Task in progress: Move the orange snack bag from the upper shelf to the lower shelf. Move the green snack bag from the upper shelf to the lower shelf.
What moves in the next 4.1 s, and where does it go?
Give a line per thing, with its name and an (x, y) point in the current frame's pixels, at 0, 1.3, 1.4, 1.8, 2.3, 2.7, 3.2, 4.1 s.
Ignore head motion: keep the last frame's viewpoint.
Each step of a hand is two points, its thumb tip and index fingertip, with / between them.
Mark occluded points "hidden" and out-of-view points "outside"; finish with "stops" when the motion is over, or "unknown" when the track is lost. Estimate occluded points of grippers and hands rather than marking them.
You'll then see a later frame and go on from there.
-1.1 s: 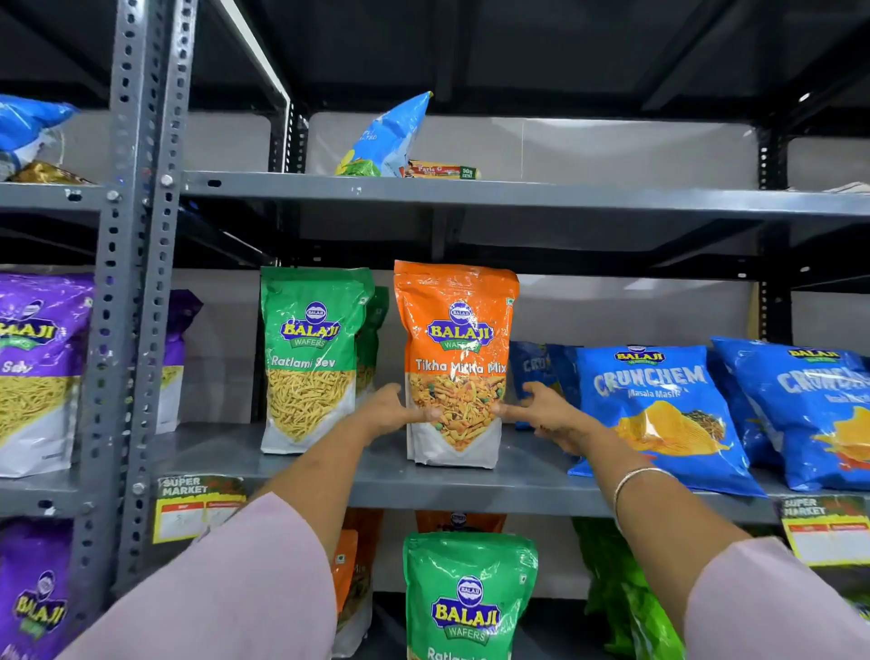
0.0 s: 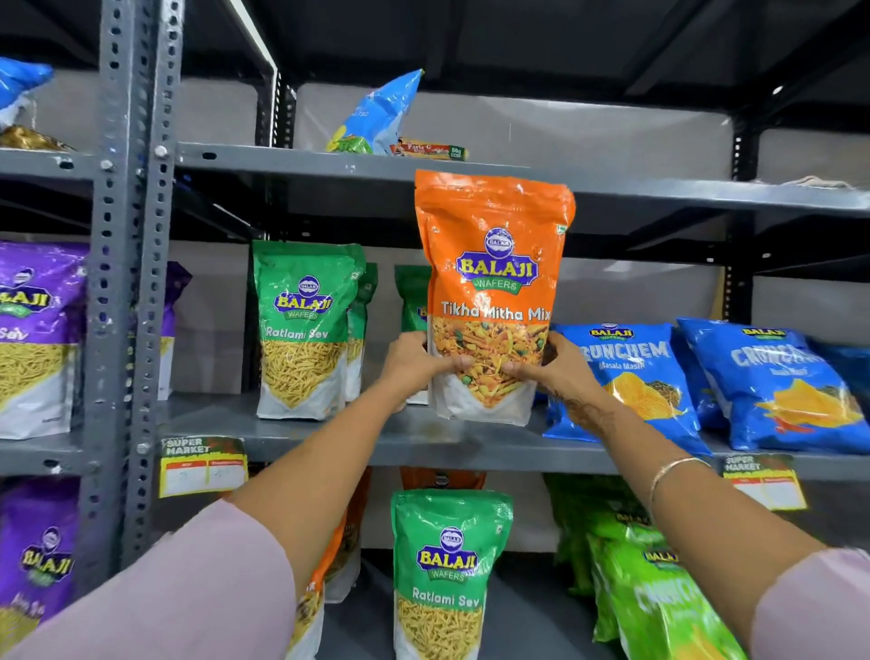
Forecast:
orange Balaji Tikha Mitha Mix bag: (489, 299) (567, 573) (565, 571) (563, 570) stops
green Balaji Ratlami Sev bag: (444, 582) (444, 582) (444, 582) (444, 582) (444, 582) (441, 573) (413, 580) (457, 292)
left hand: (475, 359)/(454, 349) (559, 651)/(530, 617) (557, 652)/(528, 615) (558, 652)/(527, 630) (426, 659)/outside (424, 650)/(413, 631) outside/(376, 642) (438, 364)/(402, 368)
right hand: (498, 369)/(521, 342) (584, 657)/(595, 605) (583, 654)/(594, 603) (578, 648)/(594, 612) outside/(484, 650) (444, 659)/(458, 612) outside/(433, 624) (468, 374)/(470, 357)

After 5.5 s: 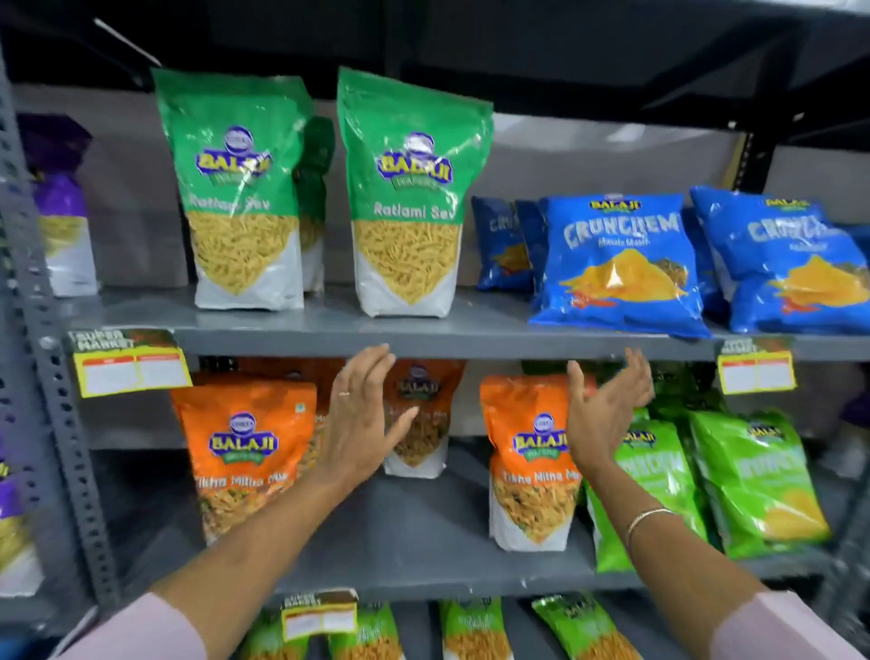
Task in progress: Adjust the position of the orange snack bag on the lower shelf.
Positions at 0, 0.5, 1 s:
orange Balaji Tikha Mitha Mix bag: (534, 460) (534, 456) (489, 444)
left hand: (413, 402)/(388, 350) (520, 499)/(481, 470) (485, 483)/(462, 461)
right hand: (572, 360)/(622, 354) (544, 495)/(562, 461) (502, 491)/(513, 458)

